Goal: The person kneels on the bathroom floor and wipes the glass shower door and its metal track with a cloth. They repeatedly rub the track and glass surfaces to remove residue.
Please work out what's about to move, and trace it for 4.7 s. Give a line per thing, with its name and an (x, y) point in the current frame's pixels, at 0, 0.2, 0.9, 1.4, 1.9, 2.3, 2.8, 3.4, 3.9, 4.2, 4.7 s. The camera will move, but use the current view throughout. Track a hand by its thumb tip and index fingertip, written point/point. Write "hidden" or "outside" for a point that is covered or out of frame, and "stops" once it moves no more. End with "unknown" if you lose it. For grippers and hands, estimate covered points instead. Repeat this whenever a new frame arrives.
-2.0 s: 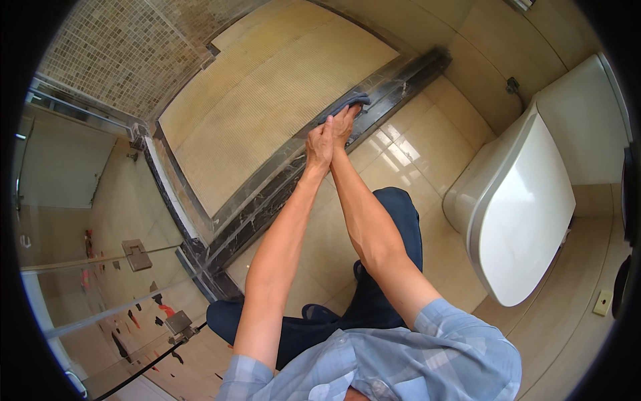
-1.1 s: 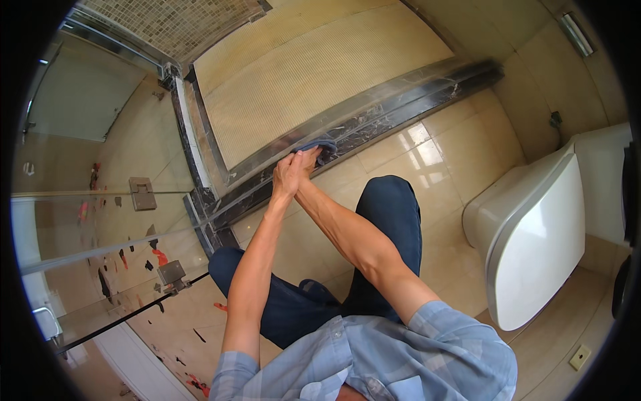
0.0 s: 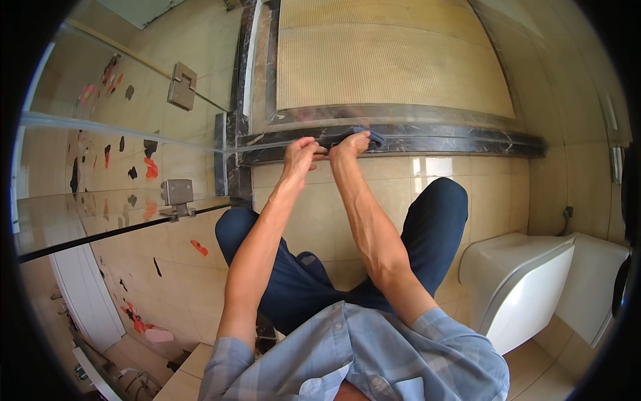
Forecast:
blue-grey cloth: (367, 136) (339, 137) (256, 138) (391, 136) (300, 151) (249, 155) (324, 148) (313, 155) (369, 149) (342, 146) (427, 149)
small wooden-handled scraper: (320, 149) (291, 143) (223, 142) (223, 136) (328, 159) (297, 153) (288, 139) (312, 146) hidden hidden hidden
left hand: (317, 144)/(316, 140) (282, 139)/(281, 134) (214, 142)/(210, 139) (214, 136)/(209, 133) (319, 150)/(323, 148) (287, 144)/(290, 141) (279, 131)/(283, 130) (309, 134)/(313, 143) (318, 147)/(313, 149) (319, 155)/(312, 156) (344, 165)/(341, 158)
right hand: (375, 132)/(365, 131) (344, 136)/(334, 133) (269, 133)/(254, 124) (408, 132)/(412, 129) (313, 166)/(308, 152) (243, 173)/(231, 161) (311, 170)/(297, 154) (301, 176)/(293, 168) (361, 165)/(354, 148) (330, 169)/(321, 152) (419, 161)/(422, 142)

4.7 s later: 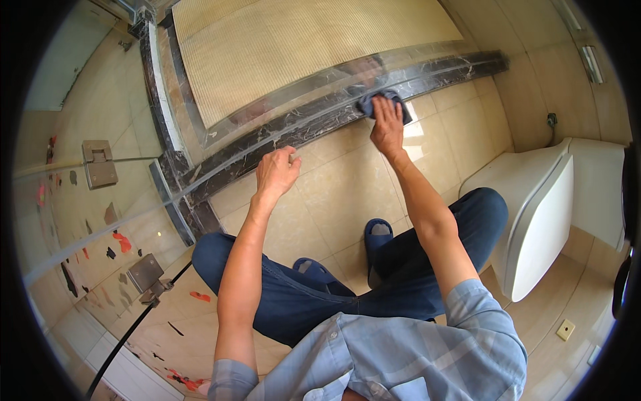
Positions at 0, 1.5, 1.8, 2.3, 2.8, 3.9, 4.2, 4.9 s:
blue-grey cloth: (383, 103) (378, 100) (412, 90) (404, 95) (377, 108) (282, 148) (323, 131) (220, 190)
small wooden-handled scraper: hidden hidden hidden hidden hidden hidden (204, 167) (181, 190)
left hand: (299, 159)/(292, 151) (323, 161)/(316, 148) (312, 166)/(304, 152) (289, 165)/(279, 150) (292, 161)/(281, 148) (246, 159)/(236, 151) (209, 162)/(200, 159) (170, 186)/(174, 182)
right hand: (379, 120)/(374, 98) (361, 113)/(370, 99) (408, 89)/(417, 86) (404, 89)/(394, 93) (387, 97)/(377, 91) (277, 142)/(271, 141) (320, 119)/(317, 120) (199, 186)/(196, 189)

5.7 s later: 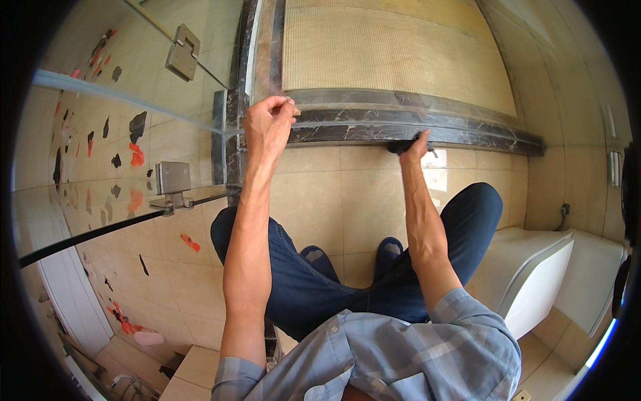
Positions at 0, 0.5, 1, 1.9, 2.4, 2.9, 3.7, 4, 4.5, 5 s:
blue-grey cloth: (406, 146) (361, 139) (246, 141) (313, 162) (313, 150) (315, 95) (208, 106) (188, 68) (244, 121) (287, 87)
small wooden-handled scraper: (295, 111) hidden hidden hidden (267, 117) (270, 130) (223, 147) (216, 151) (221, 154) (236, 138)
left hand: (291, 101)/(293, 103) (326, 123)/(317, 119) (349, 156)/(339, 152) (348, 143)/(338, 142) (253, 107)/(259, 107) (254, 120)/(261, 122) (208, 146)/(216, 147) (201, 149)/(208, 151) (206, 150)/(211, 151) (221, 133)/(226, 136)
right hand: (427, 128)/(416, 125) (334, 151)/(349, 131) (250, 163)/(234, 147) (321, 162)/(314, 150) (334, 137)/(318, 132) (330, 84)/(340, 79) (227, 136)/(209, 128) (200, 105)/(173, 96) (255, 145)/(247, 136) (288, 123)/(267, 104)

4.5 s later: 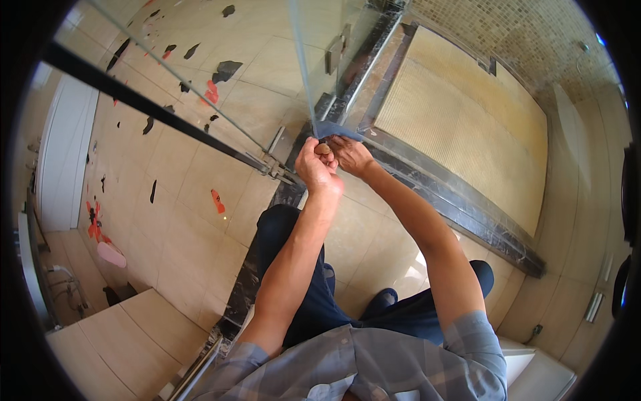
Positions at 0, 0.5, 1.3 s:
blue-grey cloth: (339, 131) (406, 135) (430, 141)
small wooden-handled scraper: (322, 149) (340, 144) hidden
left hand: (311, 137)/(315, 141) (329, 133)/(333, 137) (394, 148)/(395, 152)
right hand: (336, 157)/(333, 145) (390, 161)/(385, 138) (411, 167)/(406, 142)

